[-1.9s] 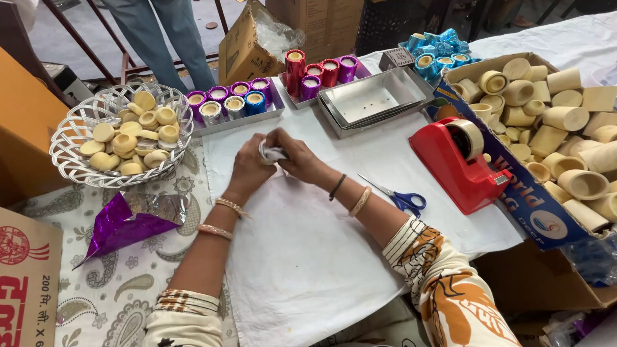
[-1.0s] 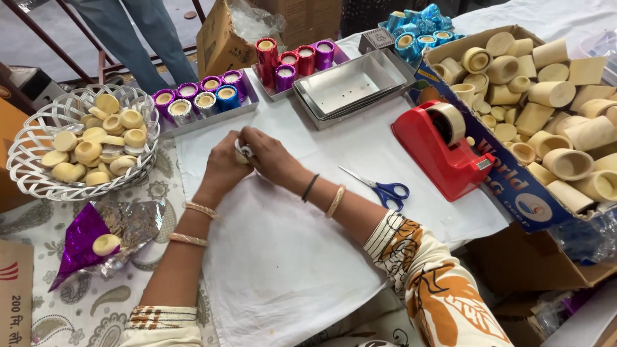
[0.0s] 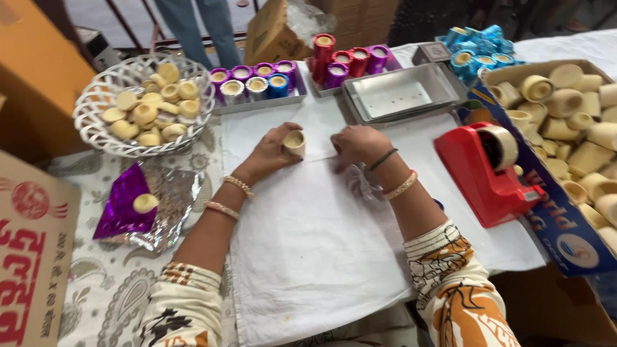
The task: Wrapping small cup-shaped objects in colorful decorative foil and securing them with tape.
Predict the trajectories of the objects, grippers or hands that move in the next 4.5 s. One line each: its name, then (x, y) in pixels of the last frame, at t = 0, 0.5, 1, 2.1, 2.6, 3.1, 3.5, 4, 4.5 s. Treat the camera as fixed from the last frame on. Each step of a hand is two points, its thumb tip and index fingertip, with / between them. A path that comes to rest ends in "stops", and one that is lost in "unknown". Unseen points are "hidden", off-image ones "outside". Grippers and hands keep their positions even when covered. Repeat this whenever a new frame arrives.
small wooden cup: (294, 143) (289, 128) (307, 133) (296, 145) (283, 152) stops
white wiping rag: (362, 181) (316, 159) (319, 165) (395, 160) (403, 157) (412, 155) stops
small round wooden lid: (146, 203) (146, 203) (146, 203) (146, 203) (146, 203) (146, 203) (146, 203) (146, 203) (119, 189)
left hand: (302, 160)/(301, 131) (304, 135)/(300, 111) (316, 145)/(307, 115) (302, 166)/(306, 133) (294, 152)/(292, 125) (157, 96)/(151, 87) (137, 96)/(135, 95) (132, 162)/(117, 147) (139, 189)/(113, 179)
right hand: (338, 174)/(343, 153) (296, 127)/(291, 112) (316, 113)/(307, 118) (380, 147)/(371, 140) (375, 130)/(386, 113) (311, 148)/(323, 149) (305, 151)/(322, 153) (303, 152)/(317, 152) (302, 154)/(316, 153)

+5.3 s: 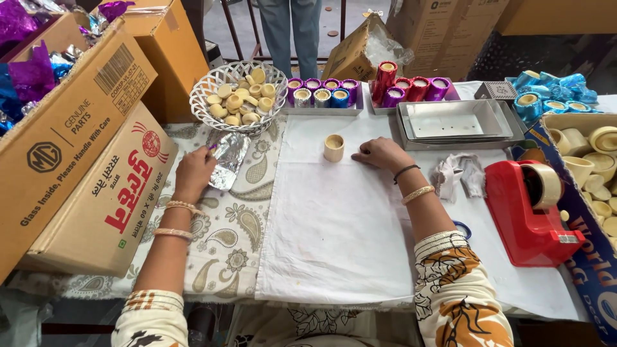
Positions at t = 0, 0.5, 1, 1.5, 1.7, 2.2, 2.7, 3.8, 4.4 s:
purple and silver foil sheet: (226, 160) (250, 182) (252, 182) (282, 194) (292, 186) (337, 131) (363, 109) (361, 139) (334, 92)
small round wooden lid: (226, 160) (238, 165) (227, 132) hidden hidden hidden hidden hidden hidden
left hand: (214, 158)/(210, 158) (242, 168)/(236, 153) (234, 138)/(227, 132) (287, 190)/(295, 172) (284, 193)/(291, 184) (311, 125)/(329, 111) (302, 131)/(297, 138) (348, 132)/(346, 101) (313, 99)/(298, 84)
right hand: (352, 157)/(366, 160) (351, 156)/(364, 158) (286, 218)/(276, 188) (309, 197)/(306, 190) (321, 170)/(321, 165) (351, 112)/(356, 109) (404, 90)/(408, 88) (386, 99)/(393, 93) (370, 108)/(383, 88)

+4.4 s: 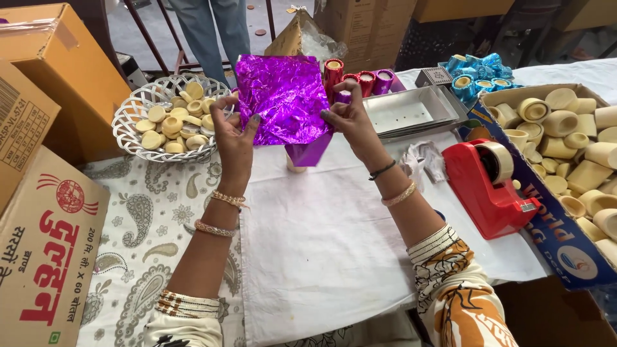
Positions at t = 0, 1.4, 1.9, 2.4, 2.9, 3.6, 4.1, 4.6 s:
purple and silver foil sheet: (283, 103) (290, 120) (285, 132) (290, 132) (290, 131) (291, 134) (288, 138) (303, 170)
left hand: (259, 113)/(239, 98) (256, 113)/(251, 113) (249, 107)/(244, 107) (269, 125)/(242, 93) (261, 119)/(239, 95) (257, 117)/(243, 100) (259, 116)/(245, 100) (289, 140)/(279, 118)
right hand: (321, 114)/(330, 91) (325, 106)/(324, 114) (313, 122)/(320, 98) (320, 114)/(325, 93) (324, 109)/(328, 93) (321, 112)/(322, 112) (321, 123)/(320, 116) (296, 134)/(294, 122)

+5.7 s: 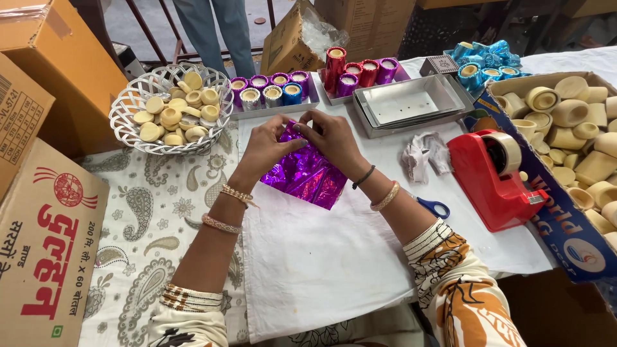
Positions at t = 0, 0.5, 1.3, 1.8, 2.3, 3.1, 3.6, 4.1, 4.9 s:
purple and silver foil sheet: (305, 169) (291, 160) (301, 177) (289, 161) (282, 156) (282, 156) (281, 158) (281, 153) (291, 162)
blue-handled scissors: (430, 205) (430, 205) (430, 205) (430, 205) (434, 205) (391, 195) (351, 73) (358, 128) (351, 135)
left hand: (304, 143)/(299, 126) (275, 132)/(272, 124) (304, 150)/(300, 125) (288, 137)/(283, 134) (275, 130)/(275, 127) (280, 133)/(279, 125) (280, 133)/(278, 127) (278, 130)/(274, 125) (294, 141)/(290, 134)
right hand: (298, 127)/(304, 124) (309, 133)/(311, 133) (309, 152)/(305, 147) (350, 144)/(350, 143) (437, 211)/(433, 198) (401, 199)/(391, 168) (365, 97)/(351, 82) (378, 142)/(362, 144) (367, 155)/(355, 152)

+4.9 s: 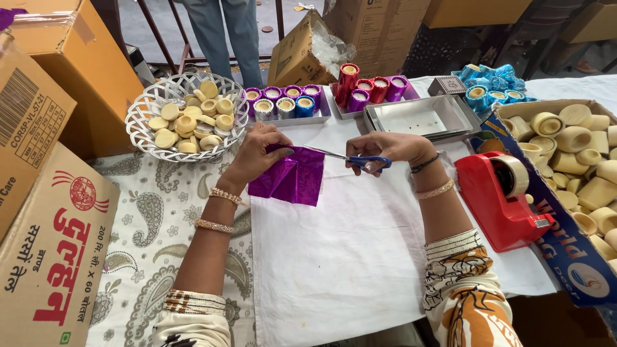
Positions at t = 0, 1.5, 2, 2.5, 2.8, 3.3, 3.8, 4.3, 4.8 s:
purple and silver foil sheet: (289, 174) (296, 177) (298, 177) (303, 178) (306, 176) (309, 176) (313, 174) stops
left hand: (293, 153)/(290, 146) (301, 155)/(299, 148) (302, 156)/(300, 148) (304, 159)/(303, 150) (303, 159)/(303, 149) (307, 163)/(310, 153) (302, 163)/(303, 150) stops
right hand: (365, 172)/(353, 167) (367, 179)/(355, 171) (365, 181)/(356, 170) (360, 183)/(354, 170) (360, 184)/(353, 173) (356, 186)/(349, 174) (359, 185)/(357, 169) (355, 185)/(353, 169) (351, 185)/(350, 171)

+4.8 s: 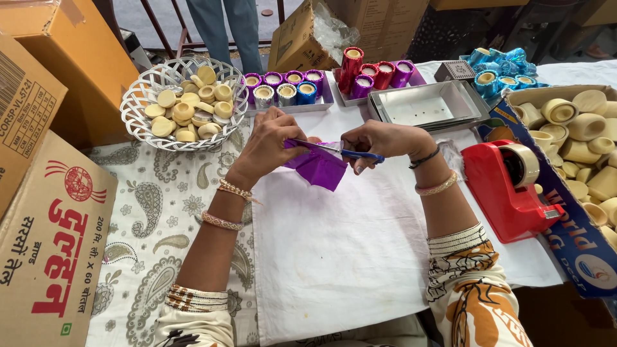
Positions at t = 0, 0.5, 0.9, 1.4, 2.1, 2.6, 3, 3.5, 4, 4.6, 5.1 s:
purple and silver foil sheet: (318, 165) (314, 164) (307, 157) (306, 164) (310, 168) (317, 168) (320, 172) (324, 174) (321, 176) (317, 147) (320, 140)
blue-handled scissors: (347, 152) (348, 149) (349, 148) (348, 149) (344, 150) (342, 151) (343, 151) (344, 150) (358, 139) (417, 182) (411, 191)
left hand: (307, 154)/(305, 142) (305, 152)/(307, 128) (294, 144)/(285, 97) (296, 144)/(288, 99) (303, 146)/(294, 100) (308, 150)/(300, 100) (313, 152)/(307, 101) (316, 155)/(303, 89) (312, 156)/(306, 99) (297, 131)/(295, 121) (298, 126)/(293, 120)
right hand: (354, 175)/(353, 161) (355, 172)/(353, 158) (359, 172)/(358, 157) (357, 170)/(354, 158) (351, 171)/(351, 156) (351, 174)/(341, 158) (349, 177)/(354, 156) (351, 176)/(352, 157) (358, 164)/(357, 146) (411, 190)/(413, 175) (364, 143)/(360, 118)

